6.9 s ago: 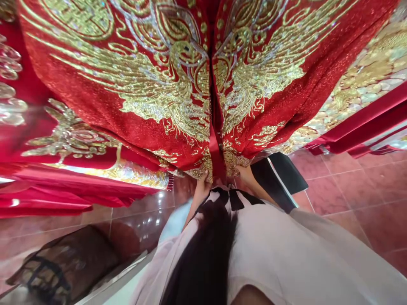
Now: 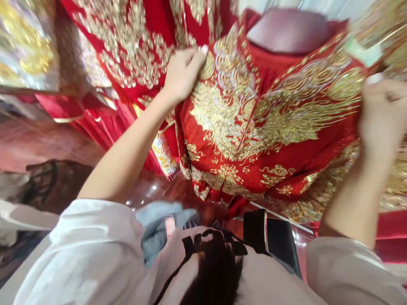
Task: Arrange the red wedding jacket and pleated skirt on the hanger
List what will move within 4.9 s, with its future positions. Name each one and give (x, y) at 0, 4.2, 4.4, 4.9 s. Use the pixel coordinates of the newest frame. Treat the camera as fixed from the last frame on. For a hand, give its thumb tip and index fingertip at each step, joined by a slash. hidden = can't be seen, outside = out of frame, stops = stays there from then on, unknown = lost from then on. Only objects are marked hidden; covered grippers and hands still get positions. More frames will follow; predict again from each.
red jacket with gold phoenix embroidery: (261, 123) (265, 255) (269, 251) (270, 250)
red pleated skirt: hidden (246, 129) (248, 130) (250, 136)
left hand: (207, 43)/(196, 68) (258, 126)/(254, 125) (253, 117)/(250, 127) (251, 117)/(256, 104)
right hand: (368, 83)/(350, 94) (230, 217)/(235, 214) (231, 213)/(233, 214) (268, 137)/(263, 133)

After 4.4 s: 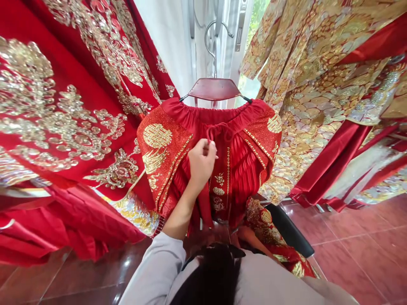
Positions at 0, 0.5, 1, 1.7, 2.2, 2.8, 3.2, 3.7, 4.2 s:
red pleated skirt: (213, 152) (216, 156) stops
left hand: (212, 143)/(213, 150) (210, 141)/(208, 131) (207, 135)/(206, 131) (209, 133)/(213, 132) (205, 138)/(208, 128) (186, 196)/(186, 198) (217, 164)/(218, 150) (212, 170)/(211, 167) (214, 175)/(208, 176)
right hand: (233, 226)/(236, 226) (229, 153)/(224, 150) (230, 126)/(221, 124) (226, 130)/(219, 131) (227, 129)/(222, 131) (228, 128)/(223, 131) (221, 157)/(228, 159) (225, 208)/(226, 207) (216, 175)/(217, 183)

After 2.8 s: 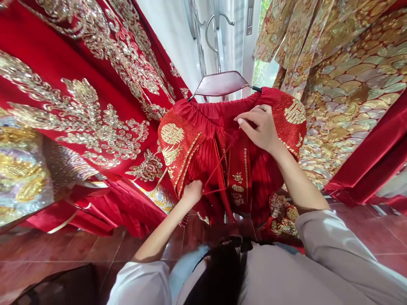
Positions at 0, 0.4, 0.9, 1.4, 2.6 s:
left hand: (205, 190)/(205, 192) (231, 158)/(231, 144) (226, 165)/(225, 162) (227, 169)/(222, 170) unknown
right hand: (239, 121)/(235, 125) (234, 151)/(242, 153) (240, 202)/(242, 200) (229, 169)/(231, 177) (292, 105)/(282, 108)

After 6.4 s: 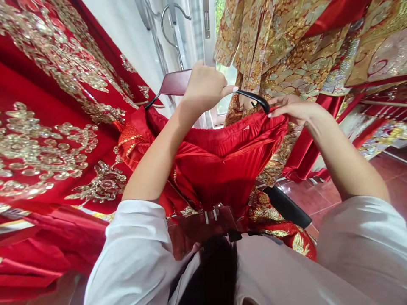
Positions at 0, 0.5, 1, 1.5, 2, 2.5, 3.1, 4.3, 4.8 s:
red pleated skirt: hidden (201, 160) (190, 159) (195, 160) (196, 155) (194, 157) (198, 158) (200, 152) (207, 148)
left hand: (234, 92)/(221, 99) (226, 91)/(221, 98) (134, 115)/(137, 127) (148, 85)/(134, 104) (145, 104)/(146, 118) (161, 152)/(148, 146) (139, 125)/(141, 134) (151, 103)/(143, 120) (133, 99)/(129, 117)

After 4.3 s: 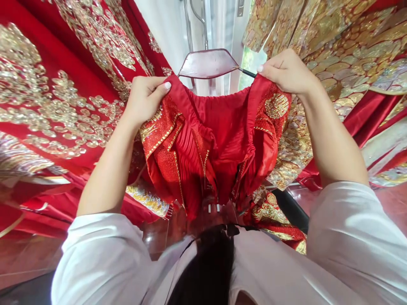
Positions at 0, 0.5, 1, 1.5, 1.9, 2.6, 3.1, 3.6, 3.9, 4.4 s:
left hand: (174, 83)/(164, 100) (158, 76)/(151, 96) (172, 84)/(168, 101) (171, 81)/(156, 101) (171, 83)/(160, 106) (171, 88)/(163, 102) (204, 169)/(206, 168) (216, 169)/(216, 168) (217, 180)/(216, 179) (216, 191)/(219, 195)
right hand: (253, 72)/(282, 76) (253, 46)/(278, 58) (266, 83)/(263, 86) (268, 108)/(273, 98) (312, 139)/(305, 138) (243, 156)/(249, 155) (227, 152)/(224, 148) (230, 157)/(231, 152) (218, 153)/(221, 148) (215, 192)/(217, 194)

